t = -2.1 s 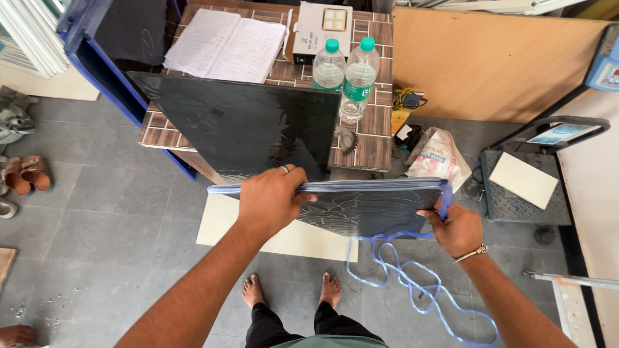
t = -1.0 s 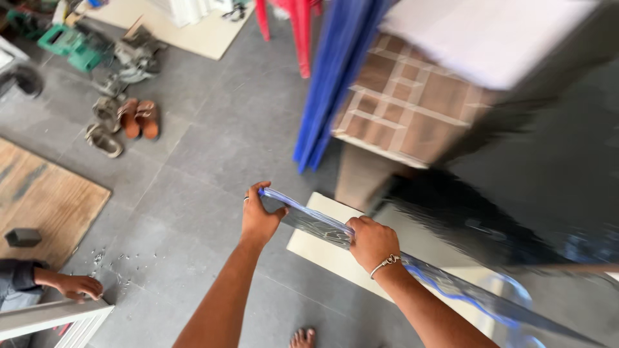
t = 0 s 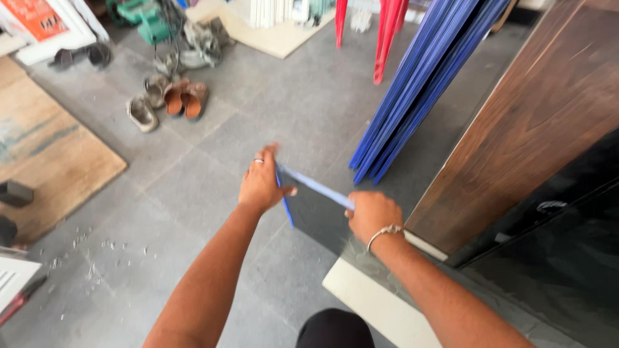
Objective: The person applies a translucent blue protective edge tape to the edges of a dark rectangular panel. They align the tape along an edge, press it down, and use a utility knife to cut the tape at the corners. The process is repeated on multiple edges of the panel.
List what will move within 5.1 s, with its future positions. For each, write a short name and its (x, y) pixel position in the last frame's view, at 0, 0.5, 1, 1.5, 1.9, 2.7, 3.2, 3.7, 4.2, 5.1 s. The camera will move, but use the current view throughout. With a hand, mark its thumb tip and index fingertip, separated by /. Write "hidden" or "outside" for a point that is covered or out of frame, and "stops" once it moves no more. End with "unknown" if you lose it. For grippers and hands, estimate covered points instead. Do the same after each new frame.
dark patterned glass panel: (372, 263) (415, 280) (440, 297) (454, 294) (483, 317) outside (473, 328) (462, 313) (453, 302) (471, 309)
translucent blue edge tape: (334, 196) (382, 206) (419, 226) (477, 267) (587, 329) (369, 241) (326, 196) (461, 226) (468, 233) (494, 290)
left hand: (304, 191)/(283, 134) (297, 186)/(308, 153) (317, 205)/(319, 174) (337, 206)/(339, 173) (344, 202)/(344, 174) (331, 201)/(335, 168) (323, 208)/(327, 156) (315, 208)/(327, 176) (333, 212)/(339, 181) (354, 221)/(357, 190)
right hand: (344, 207)/(349, 204) (413, 233)/(422, 221) (495, 268)/(502, 266) outside outside (375, 246)/(388, 230) (317, 195)/(333, 198) (567, 265)/(603, 262) (573, 270)/(592, 281) outside

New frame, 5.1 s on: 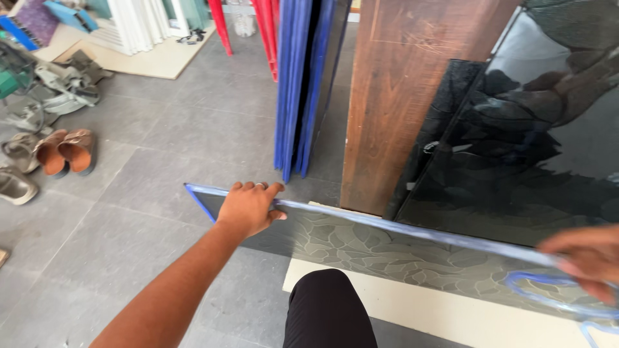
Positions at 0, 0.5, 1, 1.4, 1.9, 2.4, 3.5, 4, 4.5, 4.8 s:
dark patterned glass panel: (406, 256) (429, 258) (452, 260) (482, 270) (487, 266) (494, 277) (504, 287) (513, 287) (495, 278) (517, 284)
translucent blue edge tape: (416, 232) (446, 231) (475, 224) (507, 222) (511, 216) (540, 235) (574, 273) (462, 277) (564, 250) (576, 247)
left hand: (285, 218)/(279, 188) (306, 225)/(306, 188) (323, 221)/(317, 188) (354, 224)/(342, 182) (379, 234)/(364, 200) (421, 247)/(405, 205) (439, 255)/(419, 224) (441, 252)/(449, 210) (442, 250)/(426, 225) (458, 256)/(443, 219)

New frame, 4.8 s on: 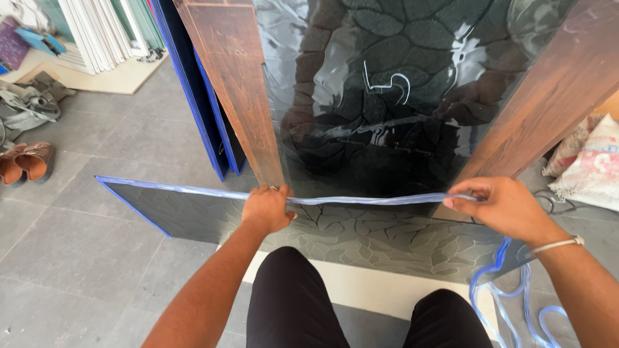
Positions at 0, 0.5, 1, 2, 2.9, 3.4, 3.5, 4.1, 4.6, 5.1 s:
dark patterned glass panel: (348, 237) (342, 237) (345, 236) (352, 235) (356, 237) (343, 234) (334, 235) (351, 233) stops
translucent blue edge tape: (377, 201) (385, 202) (414, 201) (442, 199) (465, 214) (501, 217) (498, 219) (517, 214) (539, 211) (536, 213)
left hand: (302, 217)/(293, 190) (312, 218)/(305, 191) (338, 221)/(332, 195) (360, 220)/(349, 197) (383, 211)/(379, 182) (408, 224)/(402, 194) (407, 220)/(406, 190) (438, 226)/(430, 200) (455, 233)/(445, 207) (459, 242)/(447, 212)
right hand: (441, 200)/(446, 194) (455, 197)/(462, 203) (514, 201)/(532, 197) (523, 199)/(550, 196) (593, 234)/(598, 233) outside outside outside outside outside

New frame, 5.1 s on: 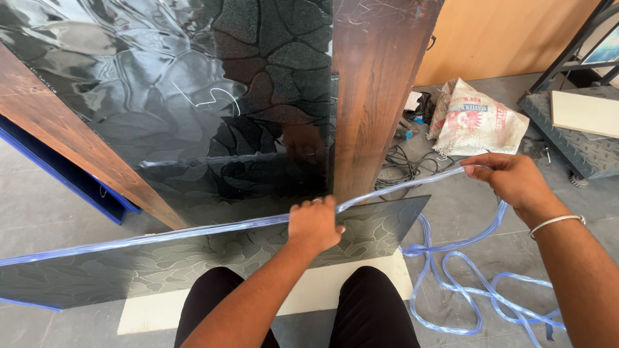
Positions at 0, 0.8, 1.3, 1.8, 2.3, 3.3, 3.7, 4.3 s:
dark patterned glass panel: (237, 253) (245, 252) (251, 250) (260, 245) (270, 246) (289, 246) (283, 247) (237, 257)
translucent blue edge tape: (397, 187) (409, 189) (412, 190) (425, 188) (436, 193) (441, 196) (437, 202) (392, 205)
left hand: (344, 230)/(330, 205) (356, 229)/(346, 202) (356, 214)/(365, 186) (388, 217)/(388, 187) (413, 214)/(405, 193) (416, 224)/(420, 192) (420, 221)/(414, 196) (318, 230)/(310, 209)
right hand: (459, 168)/(457, 162) (476, 175)/(475, 166) (464, 173)/(462, 166) (464, 178)/(460, 171) (465, 187)/(460, 180) (467, 193)/(456, 187) (461, 199)/(449, 190) (420, 218)/(416, 184)

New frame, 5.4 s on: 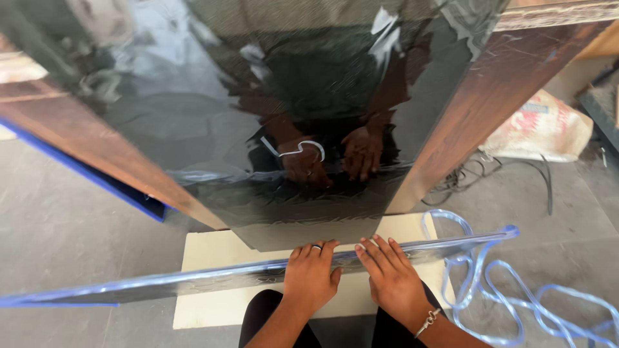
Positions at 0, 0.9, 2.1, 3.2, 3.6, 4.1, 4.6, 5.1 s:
dark patterned glass panel: (276, 276) (283, 288) (291, 278) (348, 284) (358, 284) (353, 283) (351, 281) (344, 285)
translucent blue edge tape: (426, 245) (394, 251) (444, 237) (517, 244) (518, 245) (516, 243) (509, 243) (514, 255)
dark knife blade: hidden hidden hidden (533, 276) (515, 257) (510, 253) (511, 254) (515, 260)
left hand: (337, 270)/(331, 243) (266, 281)/(262, 243) (378, 246)/(366, 218) (502, 244)/(498, 235) (498, 249)/(497, 241) (500, 248)/(495, 242) (503, 250)/(500, 241) (511, 252)/(507, 243)
right hand: (375, 270)/(361, 245) (333, 267)/(325, 240) (547, 37)/outside (532, 285)/(520, 273) (515, 268)/(522, 264) (509, 265)/(517, 262) (510, 259)/(517, 254) (513, 269)/(524, 268)

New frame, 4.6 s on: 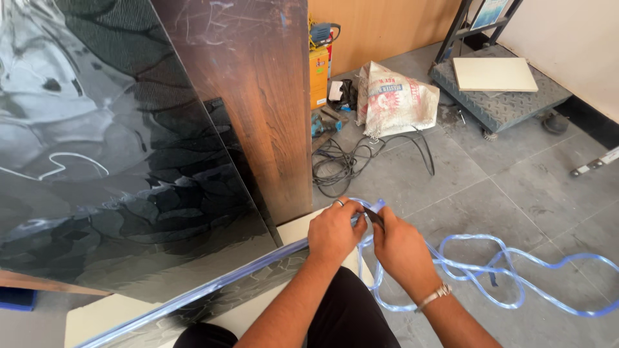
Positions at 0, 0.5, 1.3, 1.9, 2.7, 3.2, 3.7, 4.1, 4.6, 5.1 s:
translucent blue edge tape: (368, 207) (370, 217) (371, 217) (370, 217) (368, 222) (368, 221) (367, 218) (365, 218) (358, 210) (365, 217)
dark knife blade: (373, 217) (378, 221) (376, 199) (376, 205) (373, 211) (374, 214) (374, 213) (373, 210) (367, 201) (371, 208)
right hand: (373, 222)/(379, 215) (377, 230)/(386, 226) (372, 199)/(371, 194) (379, 211)/(385, 203) (375, 222)/(382, 219) (375, 221)/(381, 217) (374, 219)/(380, 215) (373, 217)/(379, 214) (369, 211)/(375, 209) (368, 213)/(374, 212)

